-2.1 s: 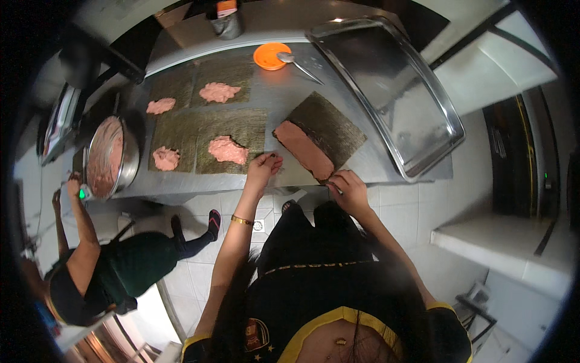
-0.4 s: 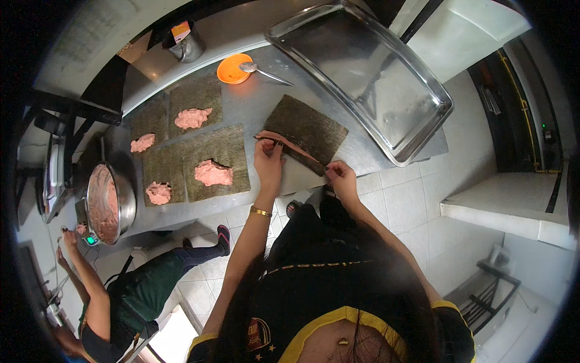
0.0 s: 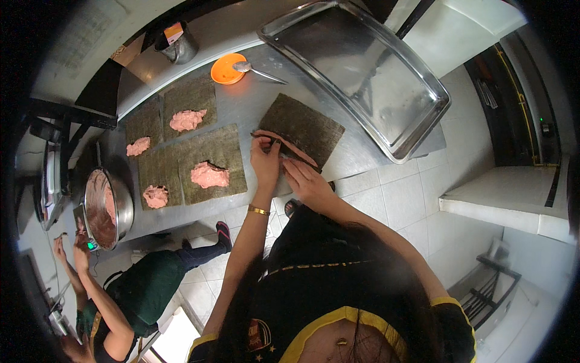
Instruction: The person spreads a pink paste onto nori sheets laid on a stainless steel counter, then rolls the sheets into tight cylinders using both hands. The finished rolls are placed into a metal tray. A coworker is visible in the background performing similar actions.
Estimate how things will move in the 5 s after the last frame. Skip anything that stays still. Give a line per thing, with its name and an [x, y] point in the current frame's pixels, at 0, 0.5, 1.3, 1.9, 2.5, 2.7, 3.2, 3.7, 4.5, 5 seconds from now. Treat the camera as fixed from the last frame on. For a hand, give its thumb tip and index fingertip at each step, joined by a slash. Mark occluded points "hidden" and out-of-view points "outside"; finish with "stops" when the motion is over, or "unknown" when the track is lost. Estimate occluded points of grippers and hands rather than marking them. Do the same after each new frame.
left hand: [276, 144]/[269, 142] [275, 145]/[272, 138] [276, 148]/[280, 131] [277, 151]/[281, 136] [274, 161]/[275, 147] [271, 163]/[270, 150] [266, 165]/[266, 150] [268, 165]/[268, 149] [269, 162]/[272, 148] [271, 157]/[272, 141]
right hand: [296, 182]/[290, 168] [293, 169]/[288, 150] [294, 155]/[293, 138] [296, 156]/[293, 140] [309, 161]/[305, 147] [313, 159]/[309, 147] [321, 156]/[319, 146] [310, 159]/[305, 145] [298, 165]/[288, 151] [292, 155]/[286, 141]

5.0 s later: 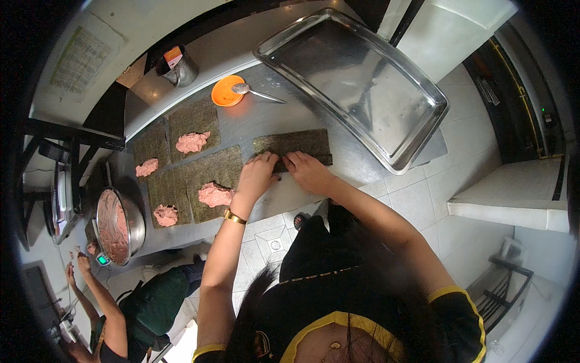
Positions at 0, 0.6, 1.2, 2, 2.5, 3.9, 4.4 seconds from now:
right hand: [295, 173]/[288, 159] [326, 165]/[320, 154] [298, 167]/[294, 155] [298, 166]/[289, 153] [297, 166]/[292, 155] [311, 164]/[305, 151] [301, 165]/[295, 153]

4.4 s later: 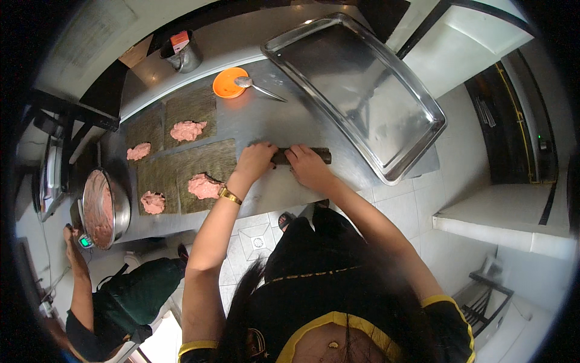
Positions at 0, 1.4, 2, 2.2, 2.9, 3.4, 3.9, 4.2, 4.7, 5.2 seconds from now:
nori sheet with pink paste filling: [286, 156] [275, 151] stops
left hand: [270, 165]/[272, 153] [283, 166]/[269, 151] [287, 164]/[268, 152] unknown
right hand: [295, 166]/[290, 153] [227, 103]/[227, 89] [264, 138]/[251, 137] [260, 129]/[253, 124] [282, 143]/[266, 141] [234, 101]/[234, 87] [311, 155]/[296, 152] [252, 107]/[238, 95] [278, 132]/[259, 125] [324, 161]/[301, 149]

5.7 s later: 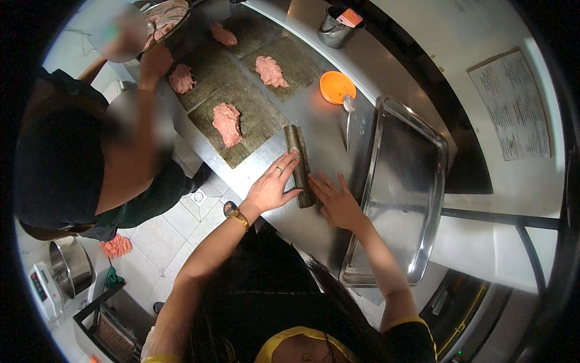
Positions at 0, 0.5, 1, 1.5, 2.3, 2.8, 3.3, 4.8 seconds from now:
nori sheet with pink paste filling: [300, 166] [298, 166] [300, 166] [300, 167] [306, 144] [304, 161] [303, 178] [296, 178]
left hand: [298, 190]/[296, 159] [299, 191]/[296, 160] [298, 191]/[295, 161] [299, 190]/[298, 159] [285, 184]/[291, 173] [278, 183]/[283, 173] [248, 179]/[252, 159] [281, 178]/[292, 167]
right hand: [321, 207]/[311, 180] [312, 119]/[315, 101] [315, 122]/[312, 106] [322, 222]/[314, 202] [303, 151]/[311, 137] [292, 161]/[295, 146] [297, 184]/[300, 169] [297, 192]/[300, 174]

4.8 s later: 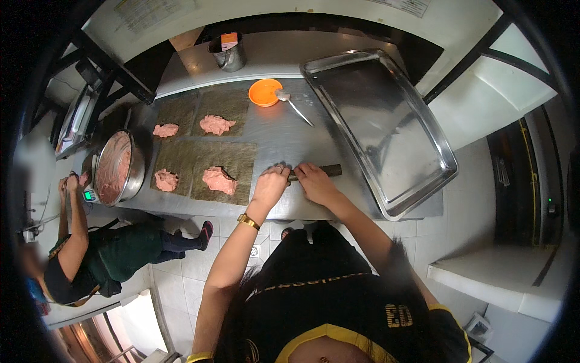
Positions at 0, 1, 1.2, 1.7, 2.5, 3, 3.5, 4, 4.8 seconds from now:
nori sheet with pink paste filling: [296, 175] [293, 175] [291, 175] [292, 176] [292, 179] [289, 184] stops
metal spoon: [295, 107] [295, 107] [295, 107] [295, 107] [310, 105] [362, 174] [353, 182] [345, 183] [348, 161]
left hand: [286, 184]/[287, 171] [284, 185]/[285, 168] [282, 184]/[281, 172] [277, 185]/[276, 173] [300, 190]/[299, 173] [306, 193]/[310, 179] [307, 191]/[309, 179] [309, 191]/[309, 180] [313, 193]/[311, 179]
right hand: [306, 184]/[297, 170] [297, 182]/[296, 174] [296, 181]/[294, 173] [320, 179]/[319, 170] [318, 117]/[313, 112] [366, 178]/[365, 177] [353, 186]/[354, 184] [344, 178]/[347, 175] [354, 160]/[354, 156]

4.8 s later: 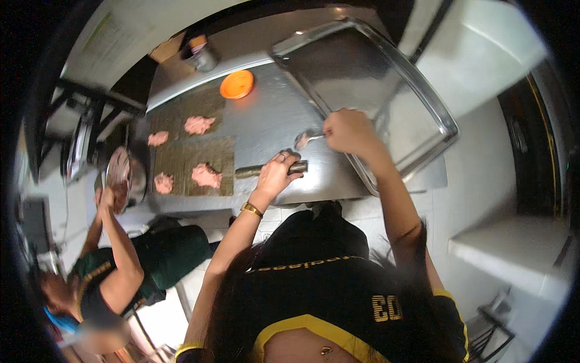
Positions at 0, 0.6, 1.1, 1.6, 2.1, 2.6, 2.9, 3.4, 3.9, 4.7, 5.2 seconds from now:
nori sheet with pink paste filling: [272, 170] [294, 167] [295, 168] [291, 169] [281, 175] [281, 175] [280, 175] [280, 175] [283, 174] [284, 184] [392, 160]
metal spoon: [314, 138] [219, 165] [227, 172] [248, 95] [258, 98] stops
left hand: [298, 176]/[295, 161] [301, 175]/[291, 162] [301, 175]/[292, 165] [294, 182]/[286, 164] [268, 189]/[262, 169] [265, 186]/[264, 175] [266, 187]/[264, 177] [273, 185]/[270, 173] [270, 187]/[268, 172] [274, 197]/[274, 182] [379, 172]/[378, 161]
right hand: [327, 136]/[328, 132] [236, 143]/[235, 151] [237, 157]/[239, 155] [270, 97]/[259, 97] [278, 107]/[276, 97] [288, 179]/[282, 172] [298, 178]/[291, 169] [292, 176]/[288, 170] [315, 168]/[313, 163] [303, 181]/[293, 175] [409, 160]/[395, 150]

